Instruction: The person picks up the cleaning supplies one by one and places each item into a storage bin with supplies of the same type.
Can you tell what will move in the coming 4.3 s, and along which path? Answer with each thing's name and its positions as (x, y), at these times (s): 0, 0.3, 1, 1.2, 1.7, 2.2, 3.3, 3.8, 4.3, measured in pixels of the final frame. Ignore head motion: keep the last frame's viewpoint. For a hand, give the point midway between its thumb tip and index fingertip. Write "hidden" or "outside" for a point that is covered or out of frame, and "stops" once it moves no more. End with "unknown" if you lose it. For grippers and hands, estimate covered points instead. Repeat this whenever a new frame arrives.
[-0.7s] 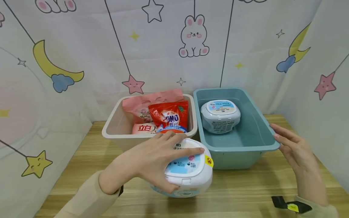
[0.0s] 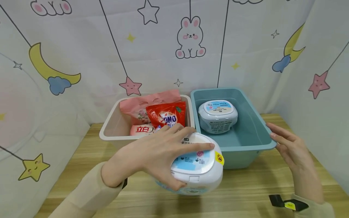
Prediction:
white laundry pod tub with yellow sticker: (190, 165) (193, 160) (200, 151) (202, 147) (208, 139) (214, 132) (230, 114) (231, 117) (231, 122)
left hand: (196, 165) (199, 159) (209, 149) (211, 146) (218, 136) (224, 128) (237, 111) (240, 114) (240, 118)

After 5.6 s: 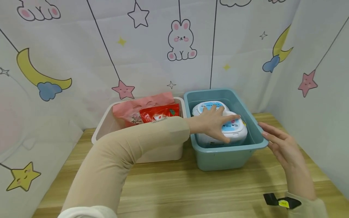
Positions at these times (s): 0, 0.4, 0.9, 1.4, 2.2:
left hand: (231, 127) (231, 130) (229, 133) (228, 134) unknown

